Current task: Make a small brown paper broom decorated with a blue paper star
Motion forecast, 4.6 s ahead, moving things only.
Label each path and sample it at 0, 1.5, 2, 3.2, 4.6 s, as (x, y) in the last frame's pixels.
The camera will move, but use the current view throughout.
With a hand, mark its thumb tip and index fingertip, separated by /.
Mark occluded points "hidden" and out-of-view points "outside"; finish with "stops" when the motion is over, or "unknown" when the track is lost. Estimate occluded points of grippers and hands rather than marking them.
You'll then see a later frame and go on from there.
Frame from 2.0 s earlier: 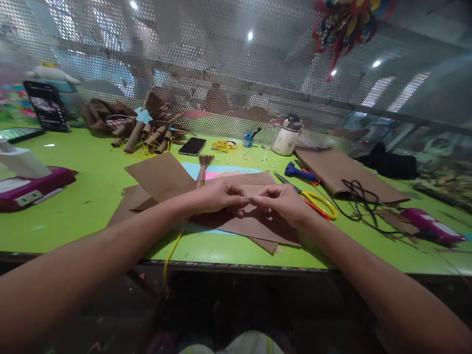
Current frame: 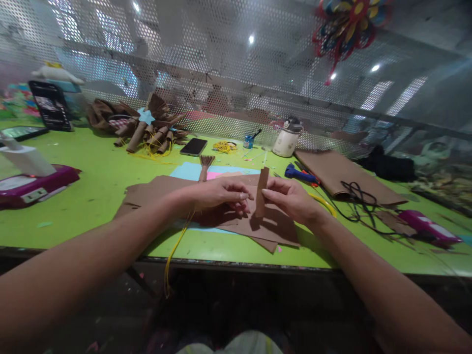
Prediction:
pleated brown paper strip: (261, 193) (253, 202) (255, 202) (254, 202) (253, 199)
small brown paper square: (164, 190) (187, 178) (193, 178) (204, 178) (194, 172)
left hand: (250, 198)/(252, 203) (245, 209)/(245, 213) (245, 211)/(242, 213) (244, 210)/(239, 213) (251, 193)/(249, 213)
right hand: (266, 195)/(259, 195) (264, 212)/(265, 218) (271, 213)/(268, 218) (266, 213)/(267, 217) (273, 199)/(268, 206)

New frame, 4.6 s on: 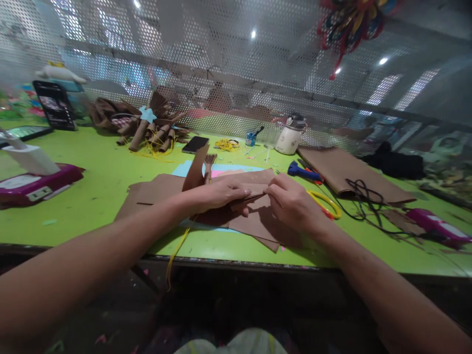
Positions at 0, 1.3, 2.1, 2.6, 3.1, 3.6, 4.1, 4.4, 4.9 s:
pleated brown paper strip: (255, 197) (256, 199) (258, 199) (257, 199) (257, 199) (257, 201) (261, 194) (264, 187) (258, 201)
small brown paper square: (195, 170) (196, 171) (193, 169) (195, 169) (173, 188) stops
left hand: (253, 191)/(251, 212) (251, 206)/(248, 213) (257, 203)/(252, 214) (258, 203)/(250, 213) (257, 205)/(248, 215) (258, 205)/(249, 215) (256, 201)/(246, 210) (254, 195)/(248, 205) (255, 200)/(255, 212)
right hand: (275, 197)/(271, 204) (265, 195)/(268, 201) (266, 195)/(270, 199) (265, 197)/(266, 198) (268, 196)/(270, 197) (263, 200)/(265, 203) (275, 190)/(280, 196) (287, 178)/(279, 180) (273, 200)/(270, 195)

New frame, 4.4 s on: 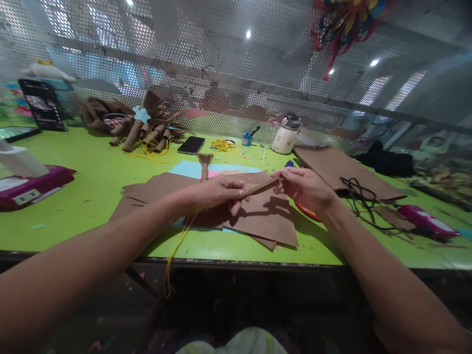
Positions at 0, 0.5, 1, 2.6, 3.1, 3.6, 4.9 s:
pleated brown paper strip: (260, 187) (254, 200) (249, 199) (254, 199) (255, 200) (255, 201) (255, 193)
small brown paper square: (170, 187) (168, 188) (166, 188) (169, 189) (168, 189) hidden (209, 218)
left hand: (250, 195)/(245, 205) (251, 200)/(251, 212) (249, 185)/(248, 192) (247, 207)/(246, 211) (244, 213)/(245, 215) unknown
right hand: (283, 177)/(275, 180) (270, 199)/(266, 195) (261, 204)/(256, 207) unknown

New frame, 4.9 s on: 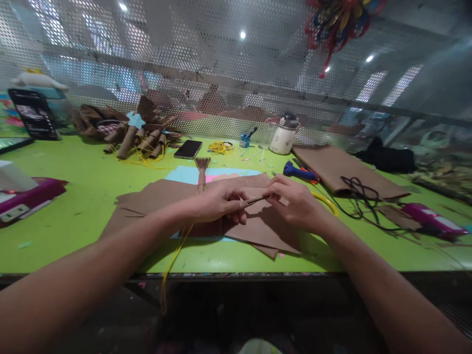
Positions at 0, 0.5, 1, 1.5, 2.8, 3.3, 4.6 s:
right hand: (271, 200)/(266, 201) (267, 201)/(259, 192) (264, 192)/(267, 200) (264, 192)/(265, 199) (259, 203)/(262, 210) (262, 201)/(263, 207) (260, 195)/(261, 202)

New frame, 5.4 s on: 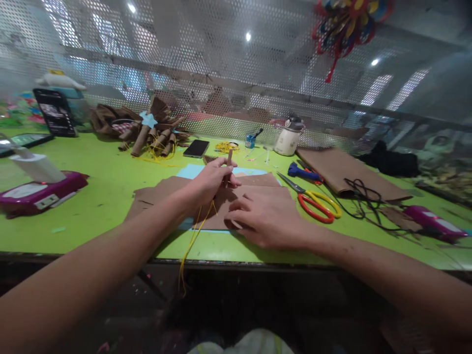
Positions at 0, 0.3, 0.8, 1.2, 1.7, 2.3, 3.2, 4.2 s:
pleated brown paper strip: (229, 160) (228, 159) (225, 164) (238, 195) (232, 179) (226, 165) (232, 169) (239, 173)
small brown paper square: (216, 213) (214, 211) (260, 185) (383, 229) (271, 167) (251, 182) (260, 192) (260, 205)
yellow string: (192, 241) (192, 246) (229, 185) (229, 261) (225, 249) (222, 239) (224, 242) (225, 241)
left hand: (235, 169)/(236, 166) (234, 167)/(232, 170) (236, 170)/(232, 171) (248, 206)/(240, 210) unknown
right hand: (239, 227)/(233, 226) (231, 220)/(228, 225) (271, 178)/(275, 179) (335, 174)/(329, 176) (277, 172)/(277, 172) (257, 194)/(255, 194) (267, 183)/(268, 177) (267, 191)/(264, 186)

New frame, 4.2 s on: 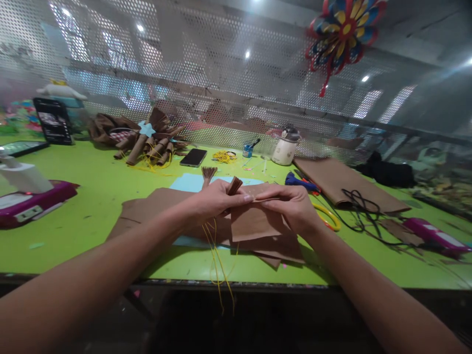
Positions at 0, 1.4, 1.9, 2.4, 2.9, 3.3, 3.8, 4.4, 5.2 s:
pleated brown paper strip: (234, 186) (239, 192) (235, 190) (240, 192) (236, 193) (235, 193) (224, 175) (232, 185) (233, 187)
small brown paper square: (256, 219) (255, 219) (259, 215) (256, 217) (255, 223) (260, 216) (269, 200) (272, 212) (254, 221)
left hand: (256, 199)/(242, 212) (256, 203)/(242, 213) (253, 202)/(246, 212) (258, 203)/(246, 212) (255, 208)/(242, 212) (254, 210)/(244, 211) (245, 185)/(239, 193) (252, 201)/(245, 205) (251, 207)/(242, 209)
right hand: (263, 204)/(260, 199) (260, 199)/(261, 201) (270, 189)/(272, 191) (260, 196)/(263, 202) (259, 198)/(261, 206) (268, 192)/(269, 199) (281, 179)/(280, 185) (273, 203)/(261, 188) (260, 210)/(259, 211)

